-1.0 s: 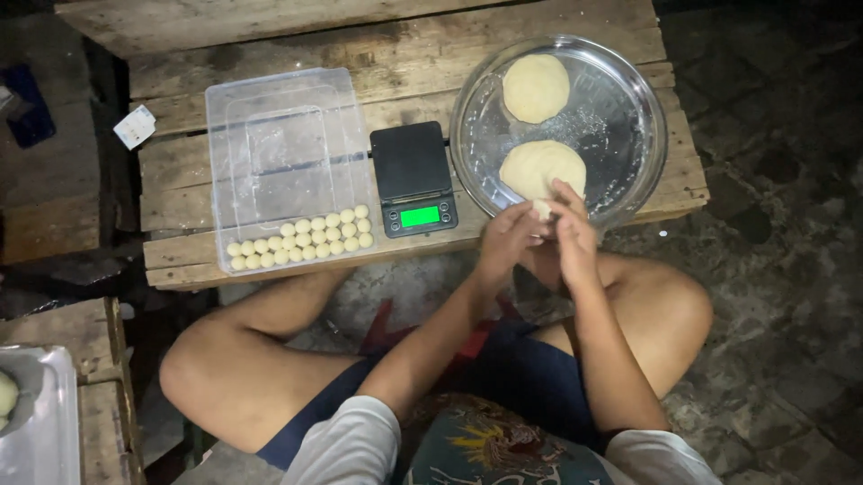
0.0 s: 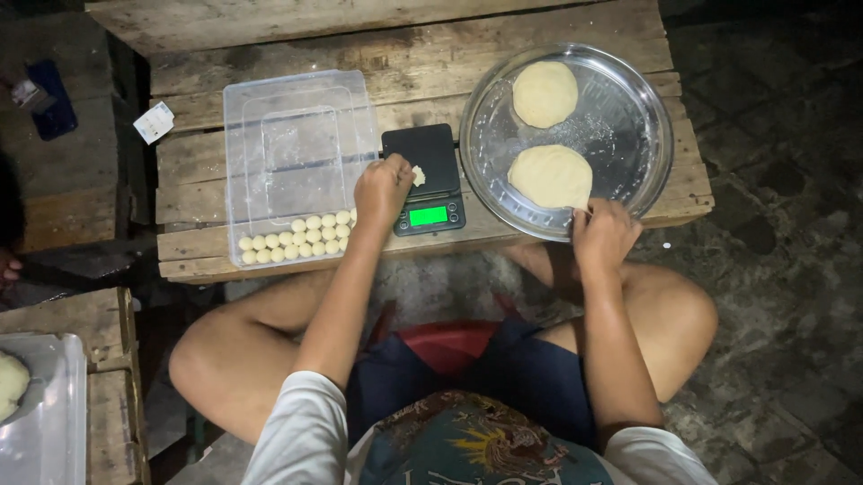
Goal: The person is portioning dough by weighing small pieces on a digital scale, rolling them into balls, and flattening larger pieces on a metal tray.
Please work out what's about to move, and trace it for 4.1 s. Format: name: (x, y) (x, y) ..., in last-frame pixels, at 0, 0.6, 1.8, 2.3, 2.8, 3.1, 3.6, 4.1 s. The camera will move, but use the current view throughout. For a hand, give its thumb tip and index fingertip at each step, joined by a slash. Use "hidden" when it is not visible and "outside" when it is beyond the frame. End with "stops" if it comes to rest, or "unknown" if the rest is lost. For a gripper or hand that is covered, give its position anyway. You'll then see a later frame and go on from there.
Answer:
small dough piece: hidden hidden hidden hidden (598, 206) (619, 206) (531, 231) (437, 200)
left hand: (410, 179)/(407, 174) (444, 213)/(445, 212) (447, 343)/(446, 336) (564, 246)/(586, 209) (563, 221)/(587, 183) (561, 221)/(587, 180) (535, 246)/(533, 223) (439, 209)/(437, 202)
right hand: (576, 213)/(588, 206) (582, 209)/(590, 206) (584, 205)/(595, 197) (583, 203)/(591, 197) (591, 208)/(595, 205) (625, 209)/(629, 201) (536, 239)/(544, 201) (495, 254)/(521, 205)

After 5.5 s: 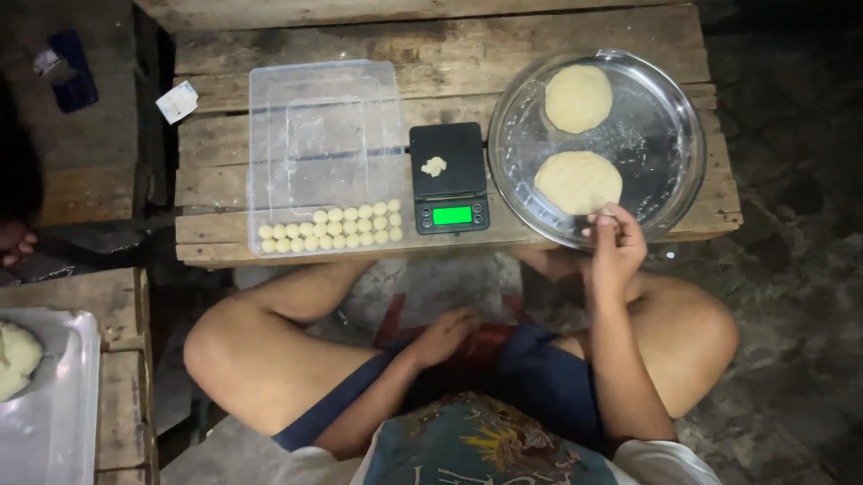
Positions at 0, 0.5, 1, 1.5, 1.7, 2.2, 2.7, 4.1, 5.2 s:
small dough piece: hidden hidden hidden hidden hidden (669, 221) (538, 212) hidden hidden
left hand: (468, 324)/(478, 327) (479, 337)/(480, 345) (540, 286)/(537, 273) (574, 231)/(608, 205) (573, 232)/(607, 207) (570, 231)/(603, 208) (464, 353)/(481, 339) (454, 328)/(452, 327) (450, 328)/(449, 324)
right hand: (604, 220)/(609, 209) (625, 219)/(639, 207) (598, 217)/(609, 211) (599, 224)/(605, 220) (599, 225)/(604, 224) (667, 222)/(666, 221) (536, 217)/(540, 212) (585, 178)/(576, 182) (596, 222)/(608, 215)

